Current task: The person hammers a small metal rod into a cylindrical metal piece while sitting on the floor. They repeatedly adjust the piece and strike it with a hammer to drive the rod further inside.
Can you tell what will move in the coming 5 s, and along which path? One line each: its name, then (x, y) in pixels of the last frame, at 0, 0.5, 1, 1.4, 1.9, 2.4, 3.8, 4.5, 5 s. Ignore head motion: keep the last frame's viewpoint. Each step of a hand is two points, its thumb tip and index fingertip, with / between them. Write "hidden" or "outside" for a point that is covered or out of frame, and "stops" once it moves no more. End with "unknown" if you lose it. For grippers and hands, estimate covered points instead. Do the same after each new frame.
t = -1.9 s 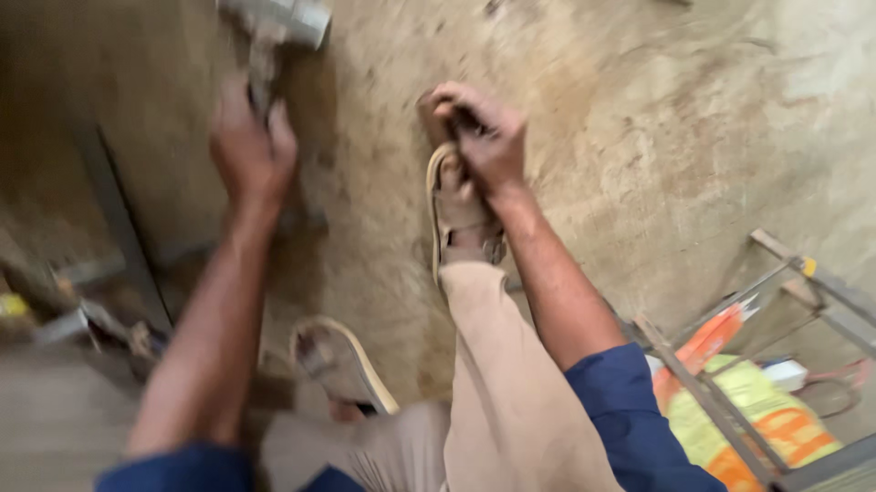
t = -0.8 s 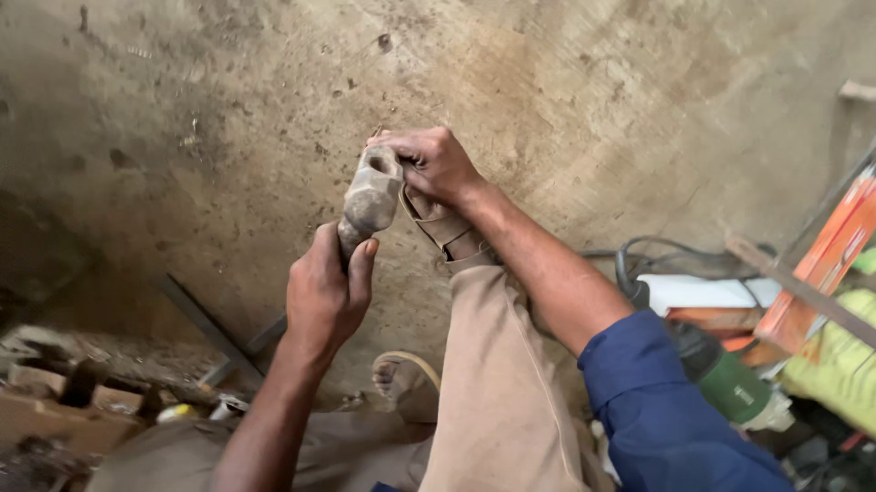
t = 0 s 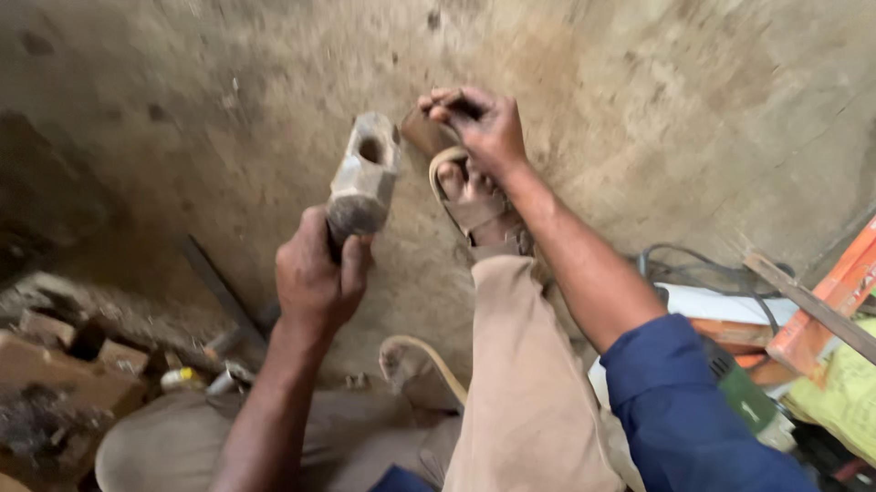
steel-handled sledge hammer: (359, 189) (364, 193) (358, 357) (323, 231) (374, 228) (388, 201) (194, 324) stops
short rusty metal pipe: (424, 131) (422, 137) (419, 137) (424, 133) (417, 137) (410, 131) (415, 114) (304, 87) (111, 389)
small thin metal rod: (441, 109) (422, 120) (432, 117) (441, 113) (420, 130) hidden (231, 440) stops
left hand: (362, 238)/(345, 230) (371, 234)/(348, 230) (401, 287)/(384, 267) (354, 261)/(350, 243) (384, 258)/(359, 239) (398, 212)/(369, 209) outside outside (185, 477)/(180, 478)
right hand: (441, 116)/(435, 110) (424, 119)/(416, 108) (414, 142)/(408, 126) (435, 104)/(434, 94) (418, 125)/(413, 113) (414, 139)/(410, 122) (388, 124)/(396, 77) (286, 90)/(276, 21) (87, 409)/(55, 355)

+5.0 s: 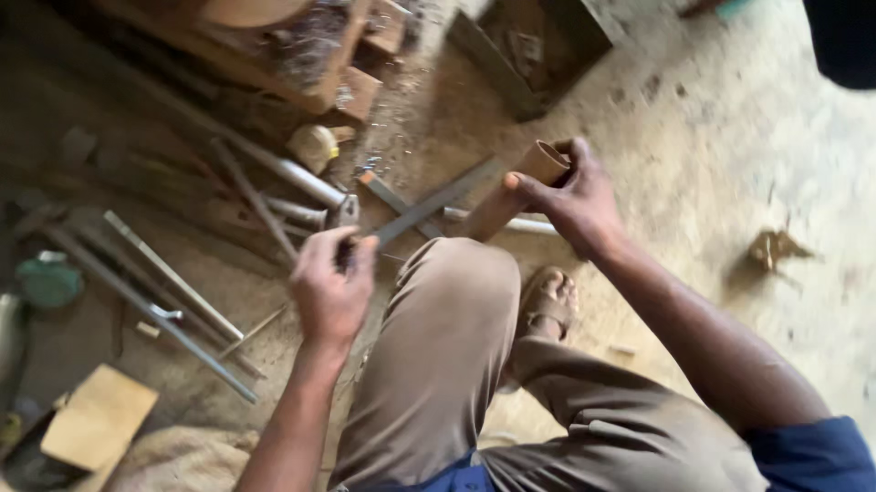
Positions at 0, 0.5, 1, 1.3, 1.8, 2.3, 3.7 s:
short rusty metal pipe: (517, 191) (340, 157) outside outside outside outside outside
left hand: (369, 242)/(351, 231) (347, 185)/(296, 145) outside outside outside outside outside
right hand: (510, 179)/(545, 150) (372, 129)/(378, 112) (457, 36)/outside outside unknown

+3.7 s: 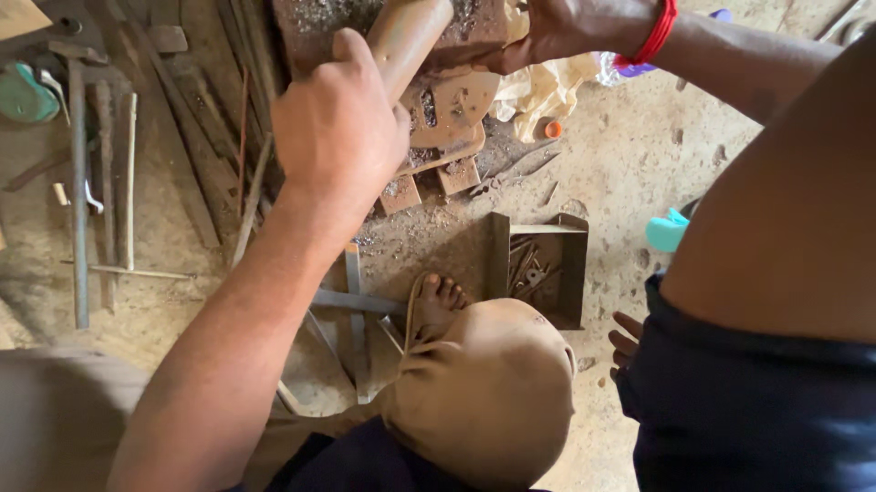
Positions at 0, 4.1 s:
left hand: (389, 94)/(346, 49) (386, 96)/(337, 29)

